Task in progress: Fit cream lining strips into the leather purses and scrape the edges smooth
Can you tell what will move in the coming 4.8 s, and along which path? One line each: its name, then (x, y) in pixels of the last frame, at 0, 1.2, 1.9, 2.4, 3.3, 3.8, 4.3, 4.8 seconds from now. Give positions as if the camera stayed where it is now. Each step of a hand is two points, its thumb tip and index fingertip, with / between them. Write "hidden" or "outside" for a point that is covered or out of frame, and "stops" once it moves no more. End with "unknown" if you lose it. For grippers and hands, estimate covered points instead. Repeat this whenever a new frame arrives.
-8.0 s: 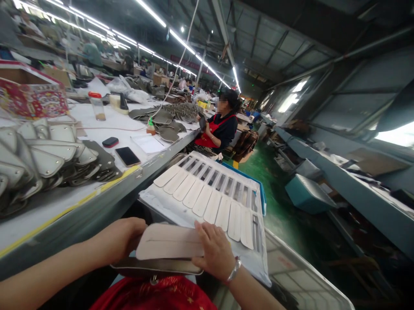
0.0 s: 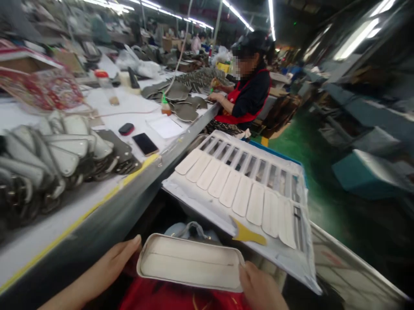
cream lining strip: (191, 262) (192, 264) (191, 263) (182, 263) (181, 264) (179, 263) (179, 263) (178, 260)
gray-brown leather purse: (191, 265) (193, 268) (191, 267) (179, 265) (178, 265) (178, 264) (177, 265) (176, 260)
left hand: (142, 240)/(132, 263) (150, 252)/(138, 268) (150, 254)/(133, 269) unknown
right hand: (239, 265)/(237, 279) (238, 267)/(237, 281) (239, 263)/(239, 281) (240, 274)/(243, 286) (241, 263)/(242, 280) (240, 268)/(246, 283) (236, 265)/(242, 278) (229, 262)/(237, 267)

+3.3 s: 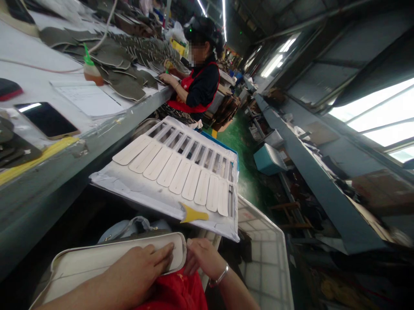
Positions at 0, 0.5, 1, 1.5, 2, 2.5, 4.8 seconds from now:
cream lining strip: (116, 265) (115, 264) (114, 265) (112, 262) (127, 258) (116, 259) (116, 268)
gray-brown leather purse: (113, 268) (112, 267) (111, 268) (110, 263) (126, 261) (115, 262) (115, 268)
left hand: (152, 282)/(173, 258) (153, 279)/(172, 258) (153, 288)/(172, 258) (151, 277)/(172, 257) (83, 240)/(99, 223) (64, 263)/(41, 273) (98, 254)/(117, 255)
right hand: (185, 241)/(185, 256) (184, 246)/(188, 257) (179, 245)/(185, 254) (174, 245)/(182, 246) (177, 246)/(182, 250) (174, 246)/(181, 257) (135, 242)/(123, 244)

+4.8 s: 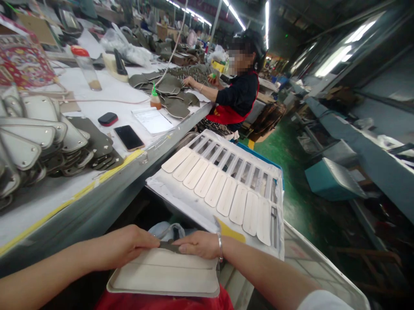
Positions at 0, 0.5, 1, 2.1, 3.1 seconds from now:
right hand: (180, 250)/(169, 248) (153, 246)/(142, 245) (144, 246)/(133, 246) (213, 303)/(209, 308) (206, 292)/outside

